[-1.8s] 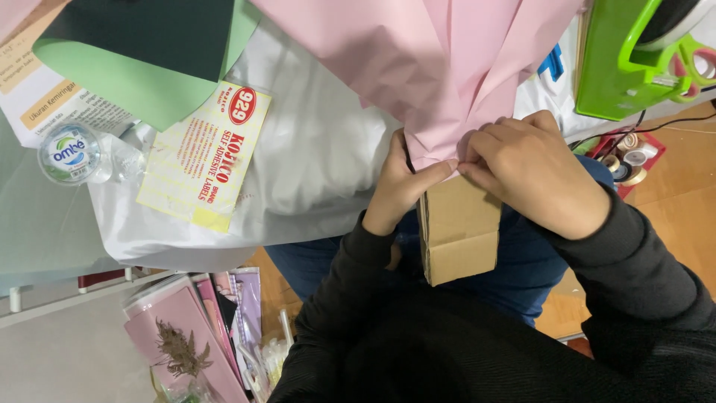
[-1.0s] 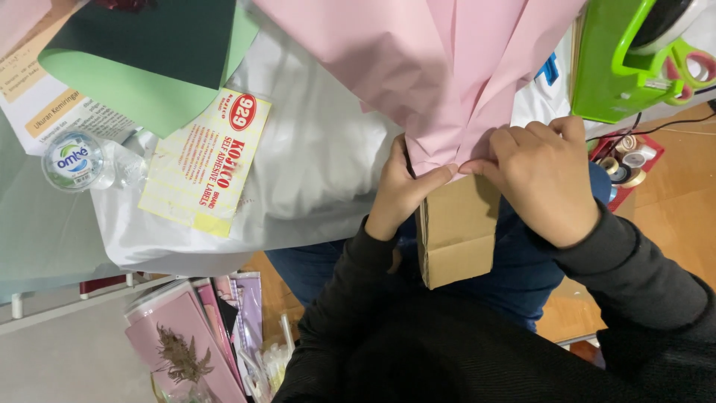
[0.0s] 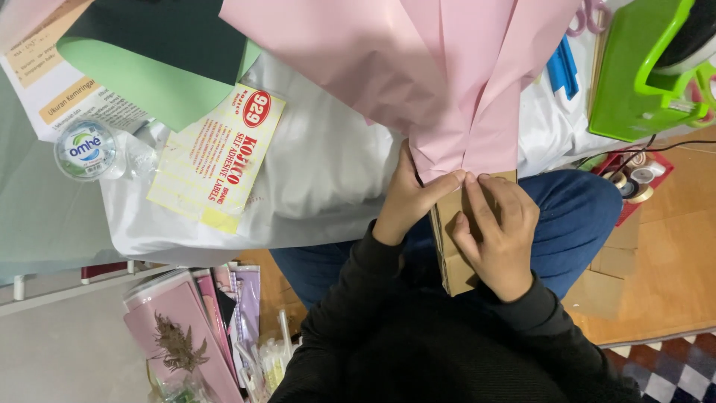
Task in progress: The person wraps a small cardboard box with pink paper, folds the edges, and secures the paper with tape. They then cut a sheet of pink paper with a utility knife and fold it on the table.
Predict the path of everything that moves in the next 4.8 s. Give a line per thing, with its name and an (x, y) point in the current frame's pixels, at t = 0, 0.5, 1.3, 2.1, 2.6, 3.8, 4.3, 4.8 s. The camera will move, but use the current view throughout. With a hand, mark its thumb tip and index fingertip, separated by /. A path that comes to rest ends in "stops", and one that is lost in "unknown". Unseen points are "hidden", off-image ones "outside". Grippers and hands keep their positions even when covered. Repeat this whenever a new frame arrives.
cardboard box bouquet with pink paper and butterflies: (465, 170) (461, 168) (463, 167) (463, 166) (457, 177) (410, 208) stops
left hand: (461, 178)/(430, 134) (446, 160)/(416, 118) (439, 162)/(424, 135) (460, 175)/(424, 133) (452, 201)/(424, 153) (396, 241)/(384, 200) (403, 238)/(388, 196) (272, 192)/(278, 178)
right hand: (462, 206)/(465, 177) (444, 205)/(449, 172) (443, 212)/(464, 168) (466, 239)/(460, 211) (437, 237)/(495, 172) unknown

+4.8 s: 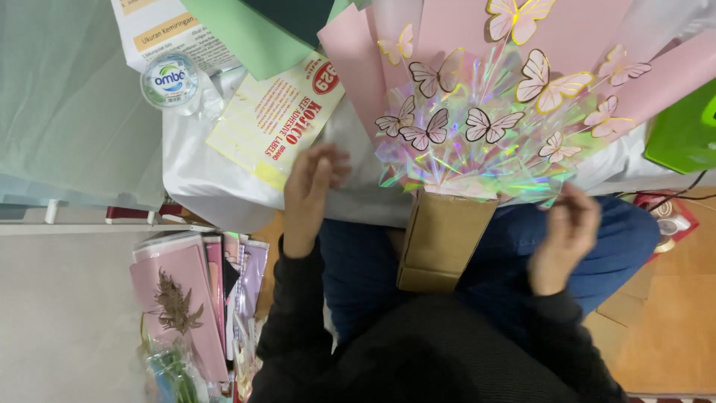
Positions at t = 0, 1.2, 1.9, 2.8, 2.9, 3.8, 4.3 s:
cardboard box bouquet with pink paper and butterflies: (453, 205) (451, 207) (446, 206) (448, 211) (450, 215) stops
left hand: (332, 159)/(336, 149) (384, 36)/(335, 52) unknown
right hand: (567, 205)/(576, 193) (450, 231)/(501, 201) (446, 230)/(489, 198) (456, 225)/(493, 191) (455, 229)/(491, 196) (477, 230)/(478, 197) (473, 228)/(472, 188)

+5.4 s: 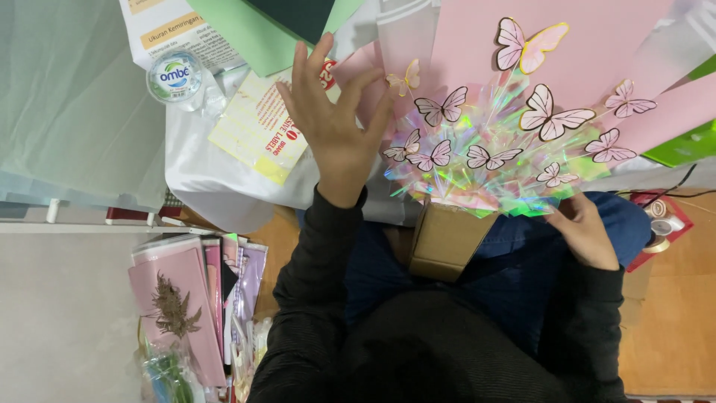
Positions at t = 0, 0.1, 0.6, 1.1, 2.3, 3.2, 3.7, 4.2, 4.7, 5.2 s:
cardboard box bouquet with pink paper and butterflies: (460, 212) (460, 211) (462, 213) (460, 213) (459, 207) (460, 201) (448, 176) (398, 137) (381, 93) (362, 93)
left hand: (390, 87)/(380, 82) (397, 82)/(383, 84) (376, 96)/(375, 108) (357, 129)/(328, 106) (450, 242)/(434, 199) (393, 117)/(372, 89) (308, 107)/(280, 79) (388, 195)/(366, 158) (354, 140)/(345, 113) (335, 132)/(321, 103)
right hand: (540, 209)/(541, 182) (546, 206)/(546, 183) (522, 216)/(518, 198) (503, 228)/(504, 198) (641, 113)/(646, 100) (468, 236)/(491, 200) (462, 227)/(486, 187) (517, 164)/(510, 155) outside unknown

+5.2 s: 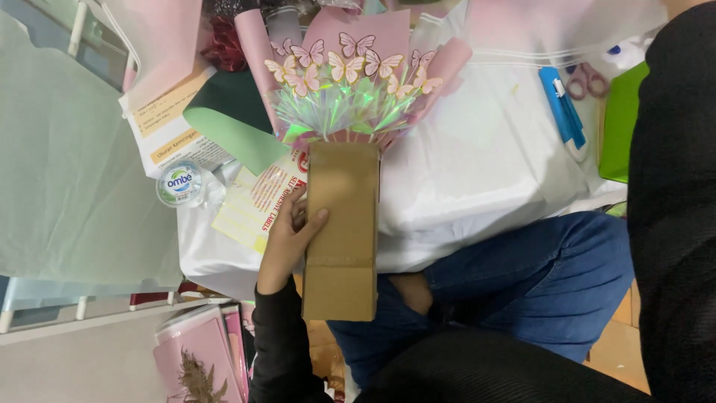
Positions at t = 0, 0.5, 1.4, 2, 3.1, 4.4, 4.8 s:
folded translucent pink wrapping sheet: (580, 45) (622, 88) (506, 191) (500, 204) (497, 193) (525, 207) (539, 206)
left hand: (323, 211)/(309, 185) (310, 219)/(285, 199) (438, 259)/(438, 255) (427, 253)/(433, 259) (429, 264)/(423, 254) (439, 343)/(428, 307) (315, 271)/(304, 272)

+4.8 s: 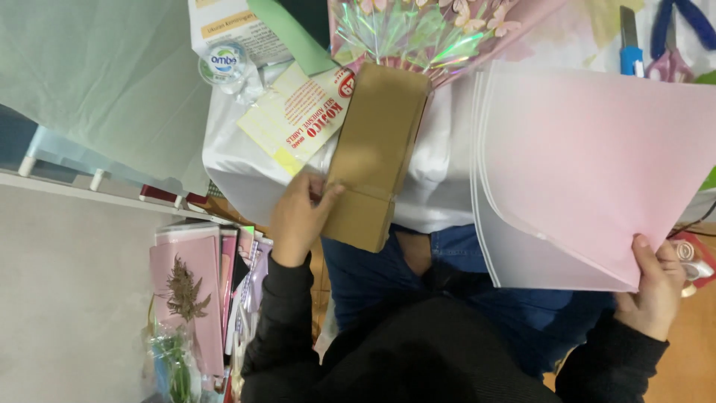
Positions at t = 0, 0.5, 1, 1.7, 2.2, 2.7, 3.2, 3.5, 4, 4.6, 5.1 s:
cardboard box bouquet with pink paper and butterflies: (387, 92) (419, 117) (371, 74) (243, 11) (247, 16) outside stops
folded translucent pink wrapping sheet: (587, 174) (605, 154) (667, 133) (544, 90) (521, 81) (483, 81) (500, 79) (516, 93) (526, 72) (497, 72) (503, 68)
left hand: (338, 185)/(325, 186) (363, 222)/(349, 206) (355, 202)/(336, 178) (289, 107)/(288, 109) (278, 102)/(274, 90) (243, 126)/(261, 117) (410, 169)/(408, 148) (418, 99)/(406, 78) (415, 88)/(404, 73) (408, 92)/(401, 79) (411, 94)/(407, 85)
right hand: (638, 235)/(643, 226) (650, 227)/(646, 223) (666, 230)/(656, 225) (604, 160)/(608, 155) (583, 139)/(586, 134) (544, 121)/(570, 101) (568, 121)/(594, 102) (590, 137)/(615, 117) (594, 122)/(614, 102) (578, 117)/(597, 95) (584, 112)/(613, 85)

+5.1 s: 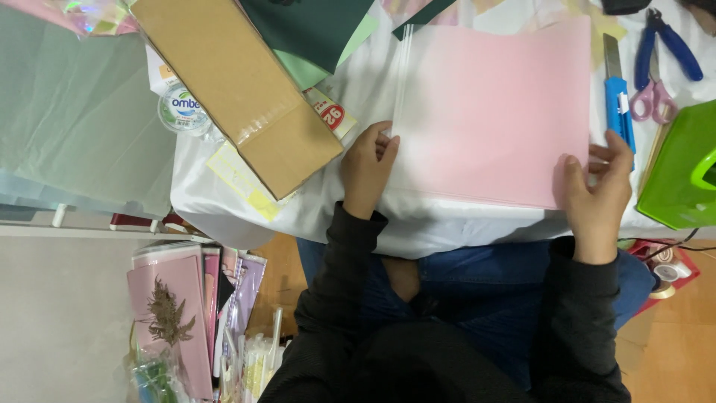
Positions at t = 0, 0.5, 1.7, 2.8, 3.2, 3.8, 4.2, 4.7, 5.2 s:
folded translucent pink wrapping sheet: (492, 114) (487, 115) (484, 116) (481, 122) (473, 121) stops
left hand: (396, 139)/(392, 127) (391, 142)/(391, 126) (397, 183)/(382, 156) (386, 194)/(392, 188) (392, 175)/(394, 160) (392, 104)/(386, 88) (393, 105)/(387, 90) (394, 109)/(388, 93) (380, 153)/(381, 135)
right hand: (576, 161)/(605, 135) (521, 171)/(573, 116) (515, 171)/(557, 125) (515, 173)/(557, 126) (511, 175)/(548, 125) (509, 174)/(543, 125) (512, 174)/(546, 125) (511, 172)/(546, 124) (518, 173)/(554, 120)

